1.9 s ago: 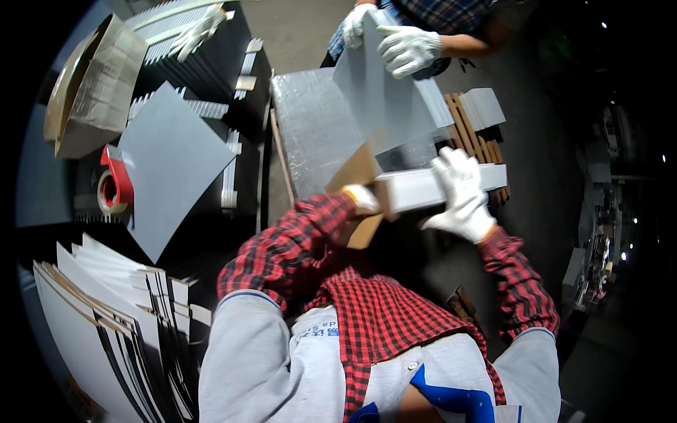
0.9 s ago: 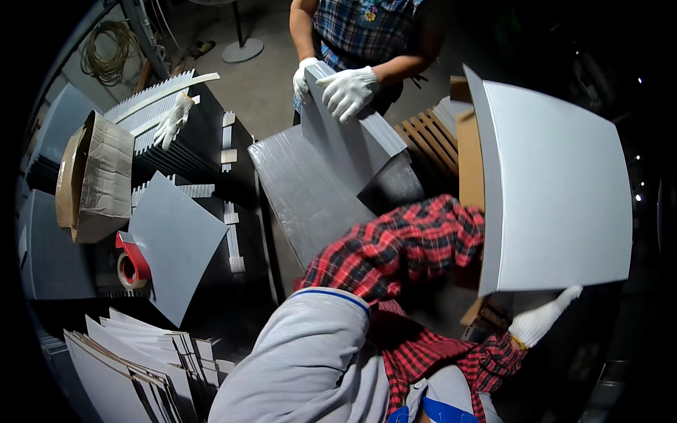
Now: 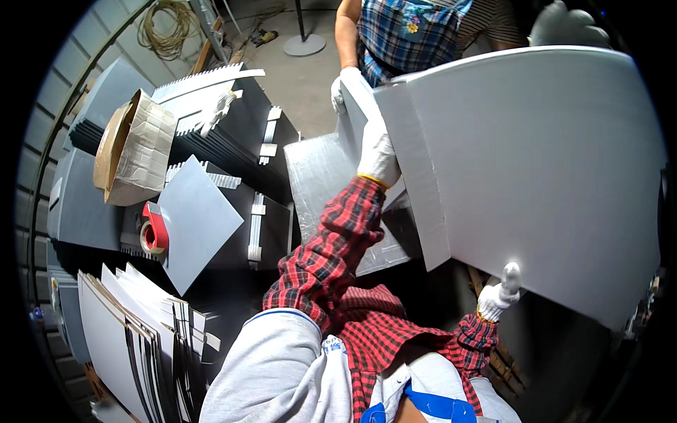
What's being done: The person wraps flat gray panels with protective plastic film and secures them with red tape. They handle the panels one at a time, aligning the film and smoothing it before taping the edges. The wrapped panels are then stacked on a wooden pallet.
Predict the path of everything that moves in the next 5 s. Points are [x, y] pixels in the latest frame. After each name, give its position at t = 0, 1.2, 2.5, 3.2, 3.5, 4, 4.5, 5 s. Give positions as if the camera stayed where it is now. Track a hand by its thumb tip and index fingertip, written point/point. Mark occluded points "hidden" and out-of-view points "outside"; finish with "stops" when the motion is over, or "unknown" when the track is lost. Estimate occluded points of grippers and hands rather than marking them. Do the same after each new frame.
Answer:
white cardboard box: [518, 169] [474, 125] [382, 181] [379, 163] [378, 166] [387, 162] [384, 167] [390, 155]
left hand: [394, 106]/[406, 107] [355, 66]/[354, 69] [401, 105]/[404, 68] [380, 92]/[349, 66] [363, 109]/[345, 91] [388, 114]/[376, 94] [376, 137]/[372, 132] [378, 163]/[371, 163]
right hand: [499, 267]/[508, 261] [428, 216]/[425, 207] [394, 217]/[408, 214] [413, 172]/[411, 170] [401, 170]/[417, 161] [427, 185]/[425, 160] [406, 183]/[417, 159] [409, 178]/[419, 157]

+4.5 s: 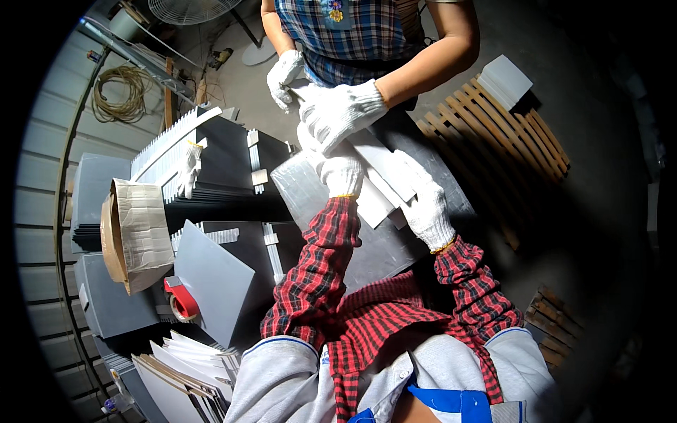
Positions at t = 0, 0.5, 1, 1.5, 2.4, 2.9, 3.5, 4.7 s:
white cardboard box: [370, 164] [373, 149] [356, 154] [352, 144] stops
red tape dispenser: [181, 299] [181, 299] [181, 299] [180, 289] [341, 241] [399, 248] [384, 223] [363, 162]
left hand: [348, 139]/[343, 134] [361, 166]/[354, 167] [282, 303]/[276, 297] [199, 292]/[190, 297] [295, 305]/[283, 285] [368, 251]/[369, 225] [343, 195]/[359, 188] [277, 76]/[281, 71]
right hand: [391, 191]/[397, 160] [393, 184]/[398, 158] [406, 178]/[411, 148] [318, 272]/[309, 258] [352, 255]/[349, 218] [411, 255]/[409, 205] [399, 244]/[401, 192] [393, 197]/[385, 144]

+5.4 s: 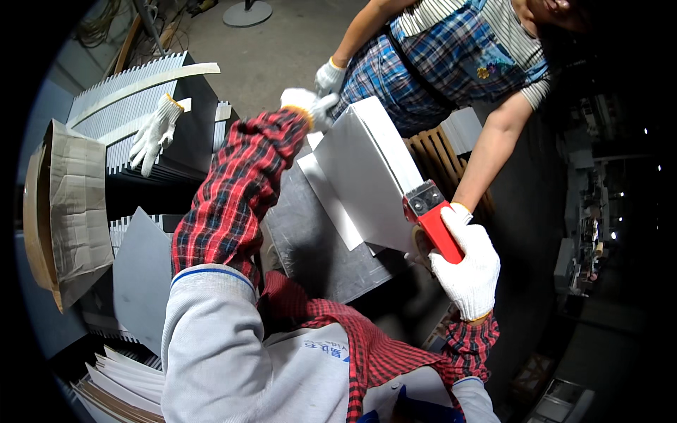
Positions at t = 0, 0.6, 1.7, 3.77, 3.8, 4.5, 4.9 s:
white cardboard box: [362, 174] [362, 174] [383, 189] [376, 164] [375, 164] [349, 186] [350, 194]
red tape dispenser: [432, 222] [444, 259] [441, 291] [328, 261] stops
left hand: [331, 118]/[336, 102] [268, 167]/[287, 155] [419, 254]/[428, 206] [351, 216]/[369, 205] [350, 216]/[366, 203] [371, 250]/[359, 243] [392, 269]/[389, 267]
right hand: [438, 255]/[448, 215] [445, 279]/[453, 245] [436, 305]/[440, 283] [430, 190]/[434, 169] [432, 188]/[433, 168] [392, 206]/[386, 213] [366, 259]/[354, 254]

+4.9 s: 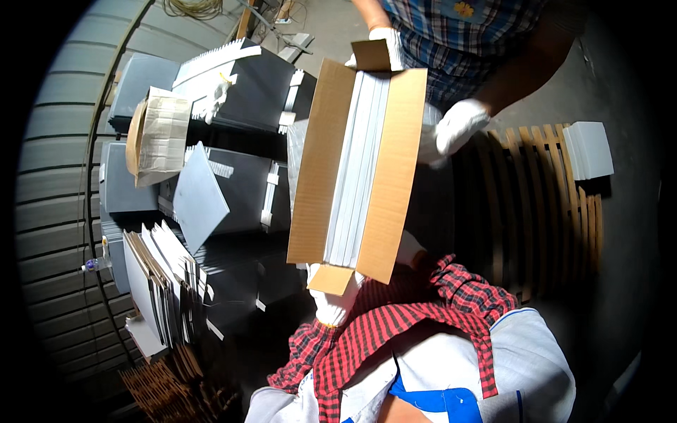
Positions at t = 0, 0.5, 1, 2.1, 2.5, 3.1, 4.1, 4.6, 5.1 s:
white cardboard box: [360, 174] [393, 175] [367, 183] [376, 172] [385, 162] [374, 165] stops
red tape dispenser: [298, 225] [298, 225] [298, 225] [298, 225] [298, 225] [298, 225] [343, 304] [315, 285] [266, 322]
bundle of gray panels: [358, 169] [394, 162] [353, 183] hidden hidden hidden hidden hidden hidden
left hand: [347, 264]/[344, 260] [368, 255]/[359, 237] [328, 232]/[326, 208] [333, 170]/[340, 146] [347, 178]/[356, 149] [234, 202]/[246, 188] [289, 269]/[298, 288] [273, 248]/[290, 267] [236, 189]/[266, 195]
right hand: [370, 251]/[366, 241] [392, 263]/[392, 246] [332, 285]/[346, 261] [348, 251]/[368, 219] [335, 251]/[351, 221] [278, 266]/[272, 249] [348, 319]/[349, 289] [320, 310]/[311, 286] [267, 350]/[252, 329]

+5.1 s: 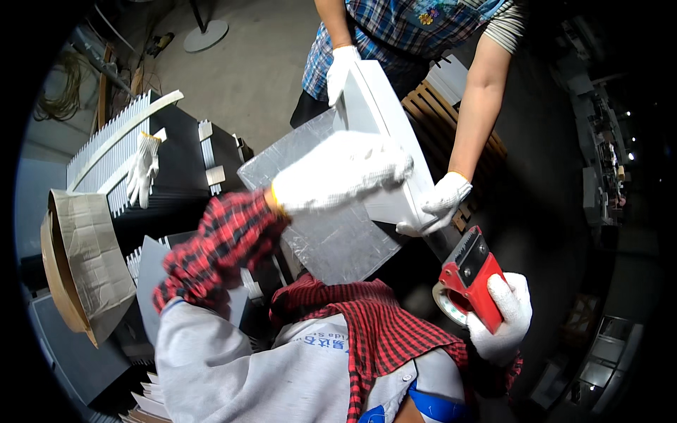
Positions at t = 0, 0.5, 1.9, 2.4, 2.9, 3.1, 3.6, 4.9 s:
white cardboard box: [383, 137] [383, 137] [383, 137] [381, 160] [391, 167] [388, 161] [387, 143] [383, 145]
red tape dispenser: [469, 280] [414, 155] [441, 211] [444, 287] [425, 266] [404, 289] hidden [333, 230]
left hand: [403, 161]/[397, 172] [353, 46]/[340, 48] [363, 107]/[424, 90] [377, 172]/[423, 166] [406, 246]/[435, 210] [420, 221]/[436, 206] [420, 215]/[429, 207] [346, 193]/[343, 190]
right hand: [474, 313]/[487, 277] [417, 194]/[433, 156] [441, 251]/[448, 213] [437, 321]/[441, 294] [419, 290]/[417, 260] [399, 303]/[405, 298] [323, 260]/[332, 261] [434, 173]/[443, 133]

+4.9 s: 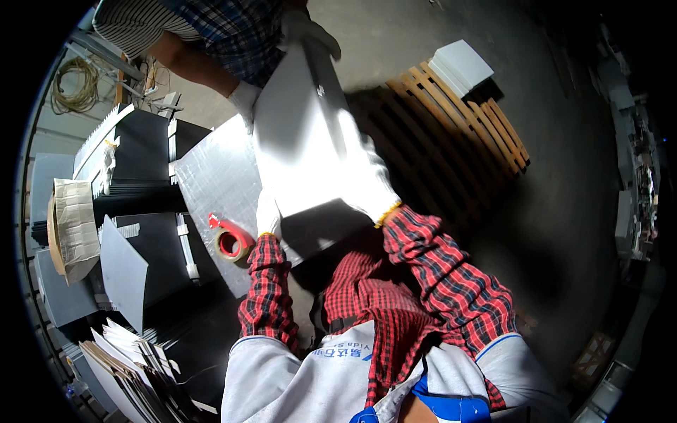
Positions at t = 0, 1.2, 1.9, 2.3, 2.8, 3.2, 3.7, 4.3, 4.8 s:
white cardboard box: [301, 137] [384, 133] [456, 95] [461, 119] [456, 118] [460, 117] [449, 120] [458, 118] [464, 108]
left hand: [265, 188]/[272, 185] [330, 170]/[336, 185] [404, 118]/[400, 138] [413, 119]/[407, 142] [412, 127]/[410, 147] [419, 133]/[417, 154] [419, 133]/[412, 157] [449, 77]/[440, 62] [439, 36]/[450, 28]
right hand: [326, 173]/[344, 120] [445, 149]/[446, 134] [505, 95]/[511, 97] [506, 123]/[510, 131] [499, 119]/[508, 119] [500, 114]/[506, 113] [489, 122]/[492, 124] [476, 155]/[471, 179] [473, 143]/[468, 165]

